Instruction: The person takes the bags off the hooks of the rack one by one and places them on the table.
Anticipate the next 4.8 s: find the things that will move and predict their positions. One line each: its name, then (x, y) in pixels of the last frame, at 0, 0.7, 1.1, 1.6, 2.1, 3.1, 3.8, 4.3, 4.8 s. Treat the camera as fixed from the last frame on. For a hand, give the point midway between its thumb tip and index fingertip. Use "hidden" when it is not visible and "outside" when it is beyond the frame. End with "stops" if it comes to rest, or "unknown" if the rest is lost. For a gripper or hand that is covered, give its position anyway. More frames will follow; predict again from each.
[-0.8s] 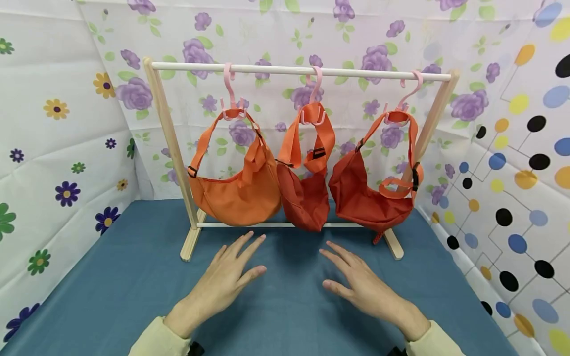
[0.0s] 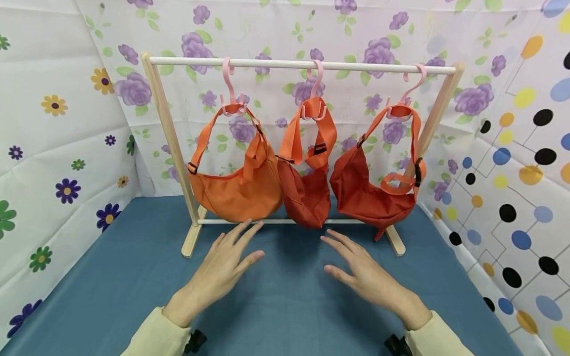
left hand: (261, 236) (262, 226) (262, 220) (261, 214) (258, 208) (238, 186) (232, 175) (230, 166) (228, 159)
right hand: (317, 250) (321, 241) (319, 233) (318, 227) (318, 221) (299, 206) (291, 195) (286, 187) (287, 181)

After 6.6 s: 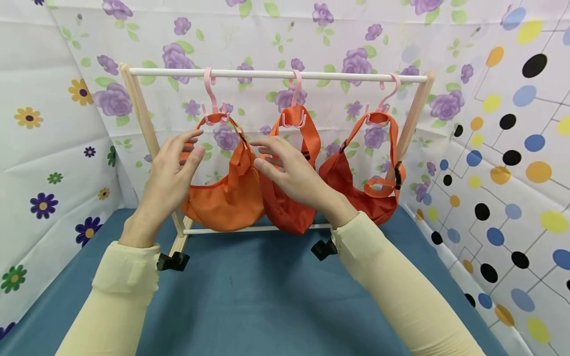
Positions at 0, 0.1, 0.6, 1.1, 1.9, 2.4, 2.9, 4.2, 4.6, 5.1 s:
left hand: (203, 139) (203, 137) (203, 132) (204, 127) (201, 110) (206, 90) (204, 64) (213, 64) (215, 77) (216, 83)
right hand: (249, 153) (249, 152) (247, 145) (246, 142) (242, 139) (238, 135) (240, 134) (235, 126) (231, 127) (228, 126)

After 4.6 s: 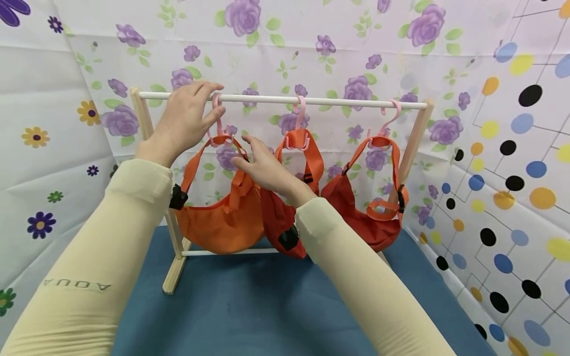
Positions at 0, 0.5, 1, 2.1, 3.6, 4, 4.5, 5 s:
bright orange shoulder bag: (224, 223) (224, 223) (223, 225) (228, 229) (228, 233) (228, 236) (233, 246) (237, 247)
right hand: (236, 146) (233, 145) (231, 144) (237, 144) (219, 136) (218, 144) (224, 148) (228, 151)

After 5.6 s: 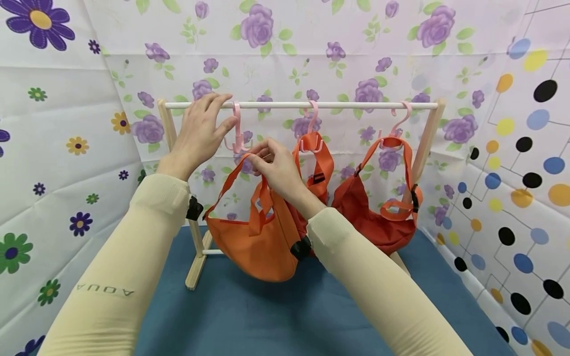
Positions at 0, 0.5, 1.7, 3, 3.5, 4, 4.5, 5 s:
bright orange shoulder bag: (255, 246) (256, 247) (258, 251) (235, 259) (221, 261) (213, 258) (203, 258) (202, 254)
left hand: (233, 109) (235, 117) (229, 198) (196, 234) (179, 224) (170, 215) (154, 211) (149, 212)
right hand: (247, 156) (249, 158) (251, 162) (242, 183) (250, 209) (248, 217) (252, 231) (254, 232)

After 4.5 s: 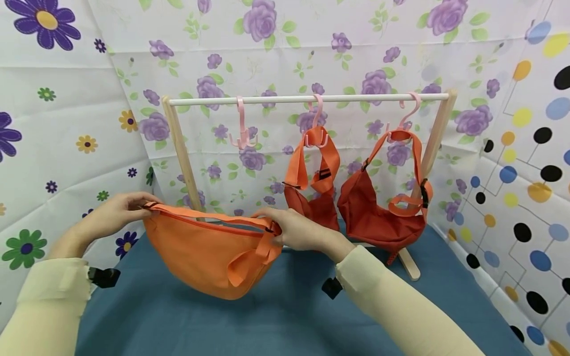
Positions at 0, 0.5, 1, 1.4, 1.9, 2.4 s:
bright orange shoulder bag: (209, 254) (208, 251) (200, 264) (194, 279) (184, 296) (169, 310)
left hand: (161, 208) (156, 209) (151, 217) (151, 224) (147, 234) (140, 247)
right hand: (257, 228) (259, 229) (254, 235) (251, 240) (243, 250) (229, 270)

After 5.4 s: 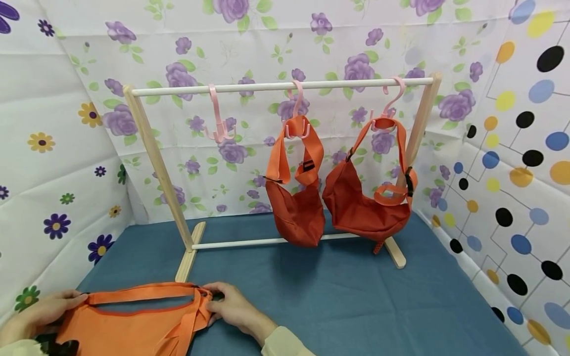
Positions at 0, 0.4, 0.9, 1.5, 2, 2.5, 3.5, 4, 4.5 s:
right hand: (202, 294) (207, 289) (208, 283) (202, 279) (201, 279) (212, 278) (242, 237) (256, 227) (270, 222)

